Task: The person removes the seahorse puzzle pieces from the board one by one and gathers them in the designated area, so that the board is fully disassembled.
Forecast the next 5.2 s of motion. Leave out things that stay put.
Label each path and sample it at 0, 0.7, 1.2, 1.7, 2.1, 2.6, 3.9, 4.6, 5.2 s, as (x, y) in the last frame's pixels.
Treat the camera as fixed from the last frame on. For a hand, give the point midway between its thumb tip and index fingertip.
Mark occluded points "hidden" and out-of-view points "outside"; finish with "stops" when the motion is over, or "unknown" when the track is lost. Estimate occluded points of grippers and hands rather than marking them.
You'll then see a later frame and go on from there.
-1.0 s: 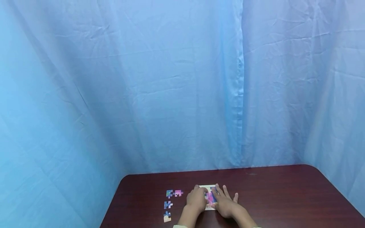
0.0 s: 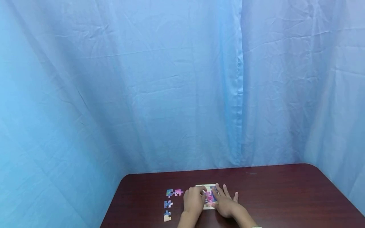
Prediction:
pink jigsaw piece: (209, 196) (204, 198) (193, 200) (185, 202) (180, 203) stops
left hand: (208, 191) (204, 191) (196, 193) (188, 195) (182, 197) (180, 197) (205, 199) (209, 202) (208, 202)

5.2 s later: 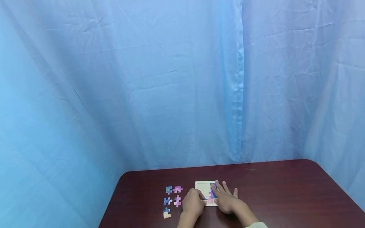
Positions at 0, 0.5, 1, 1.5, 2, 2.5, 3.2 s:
pink and peach jigsaw piece: (209, 201) (209, 201) (208, 201) (202, 199) (196, 202) (185, 203) (179, 210)
left hand: (208, 199) (207, 199) (207, 200) (203, 199) (196, 200) (186, 204) (178, 210)

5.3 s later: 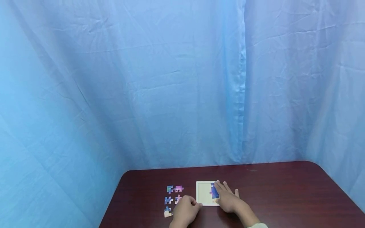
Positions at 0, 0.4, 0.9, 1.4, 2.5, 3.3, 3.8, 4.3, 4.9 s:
blue-purple spotted corner jigsaw piece: (213, 186) (213, 186) (213, 186) (213, 186) (214, 186) (214, 186) (214, 186) (209, 186) (191, 188)
left hand: (203, 205) (211, 196) (213, 188) (215, 186) (214, 186) (215, 184) (214, 183) (208, 181) (193, 184)

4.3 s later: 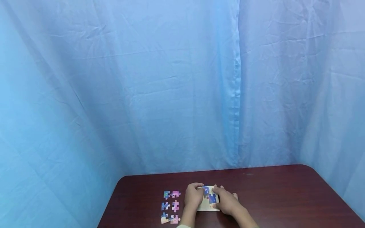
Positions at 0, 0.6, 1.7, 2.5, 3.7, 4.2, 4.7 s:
blue-purple spotted corner jigsaw piece: (206, 191) (188, 193) (185, 193) stops
dark blue jigsaw piece with pink tab: (212, 198) (212, 198) (212, 198) (212, 198) (211, 197) (211, 196) (206, 192)
left hand: (205, 186) (190, 188) (185, 186) (211, 193) (213, 197) (211, 194) (206, 191)

